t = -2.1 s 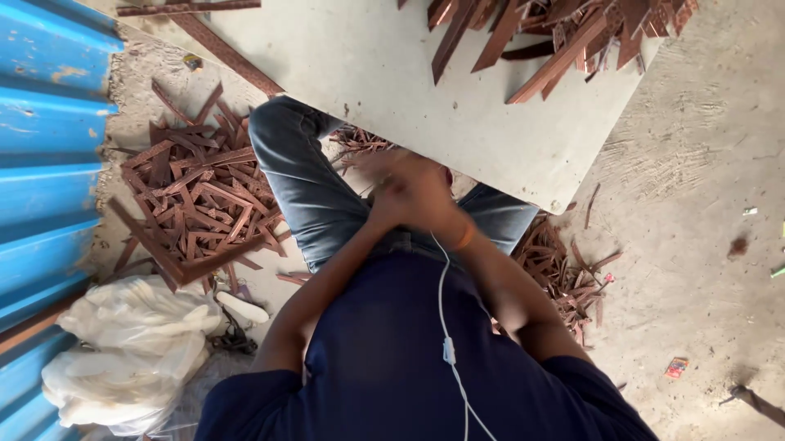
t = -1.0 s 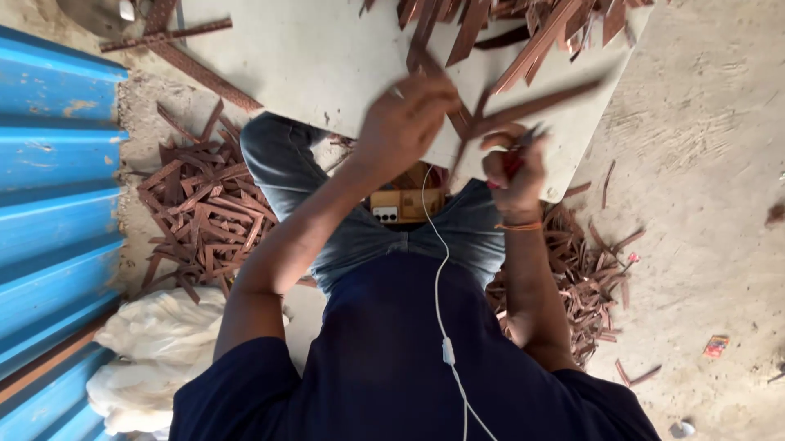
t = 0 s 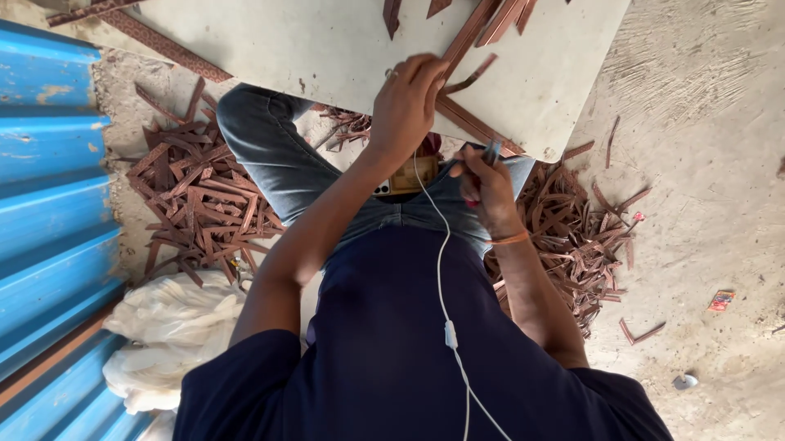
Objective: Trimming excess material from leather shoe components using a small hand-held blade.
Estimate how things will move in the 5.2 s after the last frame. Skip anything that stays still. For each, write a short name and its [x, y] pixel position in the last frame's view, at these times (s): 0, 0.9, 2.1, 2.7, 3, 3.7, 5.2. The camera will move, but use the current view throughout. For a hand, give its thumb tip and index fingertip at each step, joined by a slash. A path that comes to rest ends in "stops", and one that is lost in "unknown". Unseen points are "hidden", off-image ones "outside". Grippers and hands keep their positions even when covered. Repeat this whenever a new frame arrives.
red-handled thread snips: [486, 162] [472, 116] [453, 110] stops
brown leather Y-shaped sandal strap: [444, 93] [438, 91] [435, 97] [433, 98] stops
left hand: [439, 80]/[442, 64] [428, 94]/[432, 90] [434, 96]/[429, 98] [431, 96]/[426, 98] [426, 95]/[422, 96] [421, 101]/[423, 96] [419, 99]/[419, 94]
right hand: [473, 151]/[458, 158] [454, 109]/[456, 99] [439, 107]/[451, 108] [447, 104]/[453, 105] [440, 104]/[453, 99] [447, 101]/[455, 103] [443, 111]/[455, 104]

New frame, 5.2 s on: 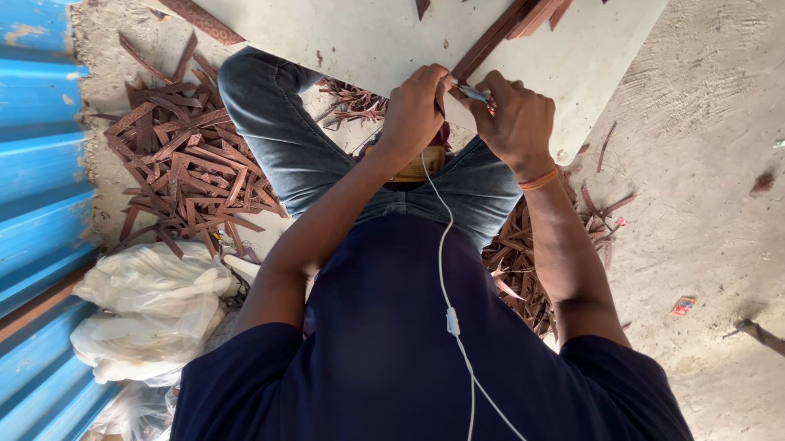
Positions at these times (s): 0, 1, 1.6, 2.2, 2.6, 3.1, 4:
red-handled thread snips: [478, 97] [476, 94] [473, 93] [471, 92] [469, 91] [468, 90] [459, 89]
left hand: [445, 81]/[445, 75] [439, 71]/[441, 74] [433, 69]/[437, 74] [433, 65]/[437, 70] [437, 89]/[439, 82] [423, 98]/[423, 84] [422, 86]/[421, 78]
right hand: [469, 97]/[483, 91] [464, 92]/[482, 94] [462, 91]/[476, 89] [462, 88]/[475, 91] [454, 89]/[475, 87] stops

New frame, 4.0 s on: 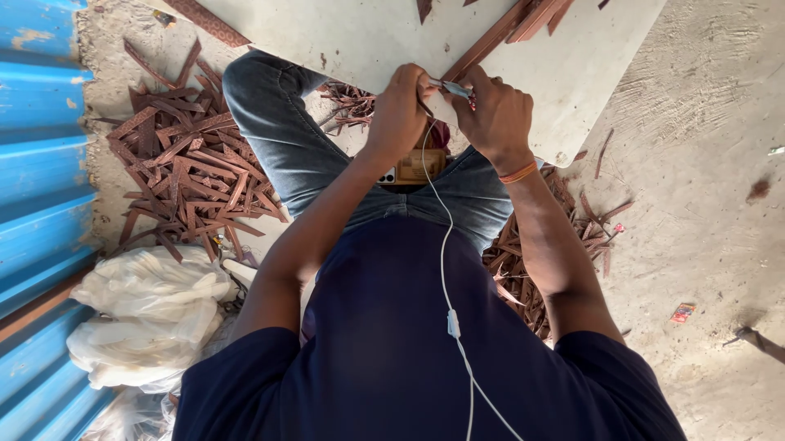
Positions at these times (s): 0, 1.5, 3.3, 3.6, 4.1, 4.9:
red-handled thread snips: [459, 92] [460, 89] [515, 100] [560, 122] [514, 170] [535, 107]
brown leather Y-shaped sandal strap: hidden hidden outside [522, 90] [487, 109] [472, 76]
left hand: [422, 89]/[421, 81] [405, 78]/[413, 80] outside [502, 92]/[529, 78] [487, 85]/[472, 54] [470, 88]/[472, 68]
right hand: [452, 92]/[468, 88] [448, 89]/[467, 86] [493, 87]/[491, 87] [585, 100]/[542, 89] [534, 140]/[526, 138] [519, 91]/[515, 99]

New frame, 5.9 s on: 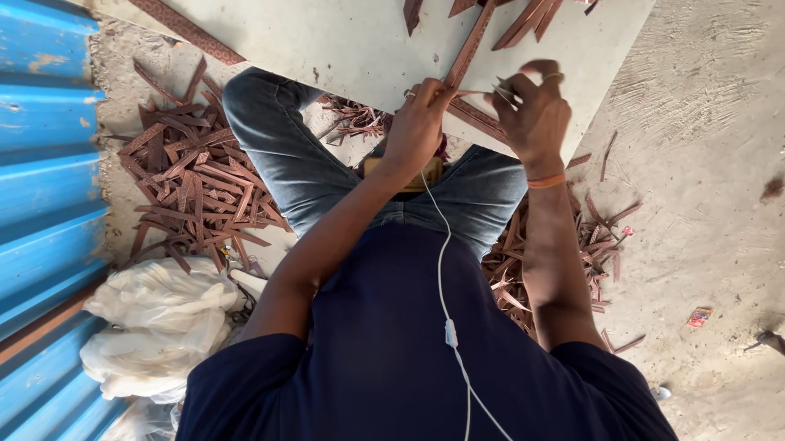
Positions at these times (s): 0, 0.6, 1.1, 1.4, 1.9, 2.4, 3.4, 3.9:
red-handled thread snips: [508, 94] [501, 113] [474, 112] [472, 110] [485, 118] [472, 106] [466, 107] [473, 108]
left hand: [442, 110]/[453, 86] [445, 95]/[446, 90] [450, 93]/[447, 92] [451, 99]/[447, 96] [447, 92]/[446, 92] [448, 112]/[447, 100] [447, 101]/[444, 99] [444, 100]/[442, 97]
right hand: [488, 93]/[505, 90] [472, 108]/[484, 92] [470, 111]/[474, 102] [468, 107]/[471, 103] [469, 110]/[477, 100] [467, 102]/[473, 102] [468, 108]/[470, 106] [468, 107]/[474, 101]

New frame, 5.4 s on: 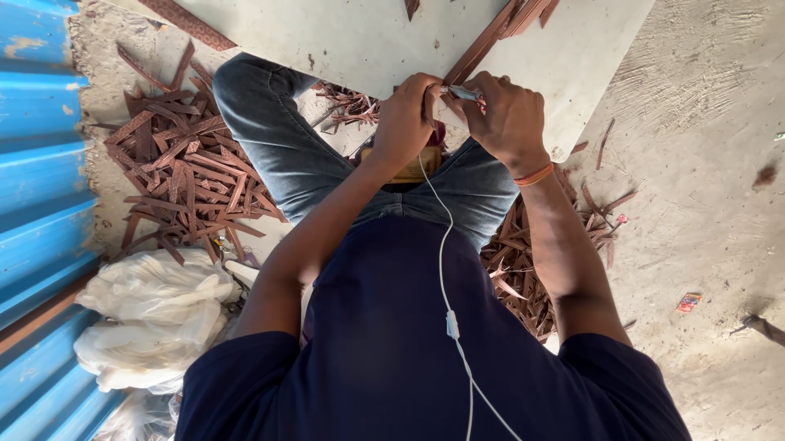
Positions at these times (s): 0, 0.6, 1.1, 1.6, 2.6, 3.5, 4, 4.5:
red-handled thread snips: [467, 94] [467, 97] [467, 98] [468, 100] [462, 95] [460, 92] [455, 91] [454, 111]
left hand: [437, 89]/[436, 84] [438, 102]/[439, 86] [435, 100]/[438, 86] [429, 85]/[429, 81] [433, 99]/[434, 83] [419, 72]/[421, 78] [427, 100]/[428, 85] [412, 89]/[422, 86]
right hand: [464, 97]/[474, 91] [453, 97]/[471, 94] [460, 97]/[473, 92] [462, 99]/[473, 94] [454, 89]/[469, 89] [453, 92]/[468, 94] [446, 86]/[460, 83] [442, 111]/[459, 101]

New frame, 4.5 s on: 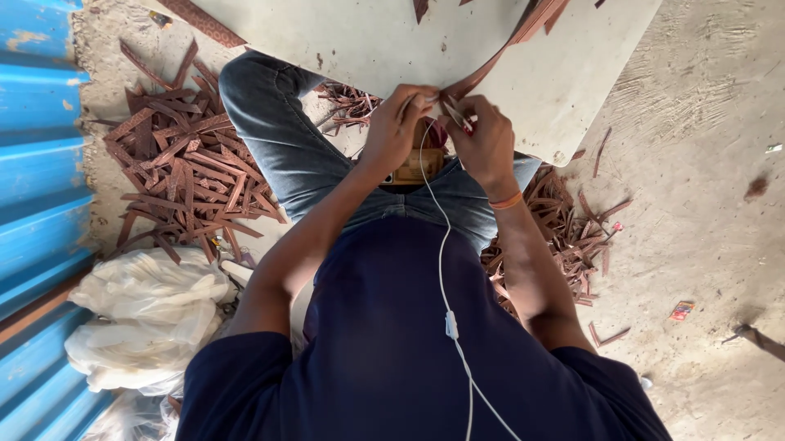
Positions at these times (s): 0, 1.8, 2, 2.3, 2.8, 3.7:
red-handled thread snips: [457, 116] [533, 121] [531, 114] [549, 105] [491, 122] [523, 105]
brown leather Y-shaped sandal strap: hidden hidden hidden [456, 62] [482, 54] [485, 68]
right hand: [445, 117]/[463, 107] [517, 109]/[513, 111] [516, 97]/[508, 100] [541, 89]/[516, 95] [477, 112]/[495, 102] [511, 119]/[528, 94]

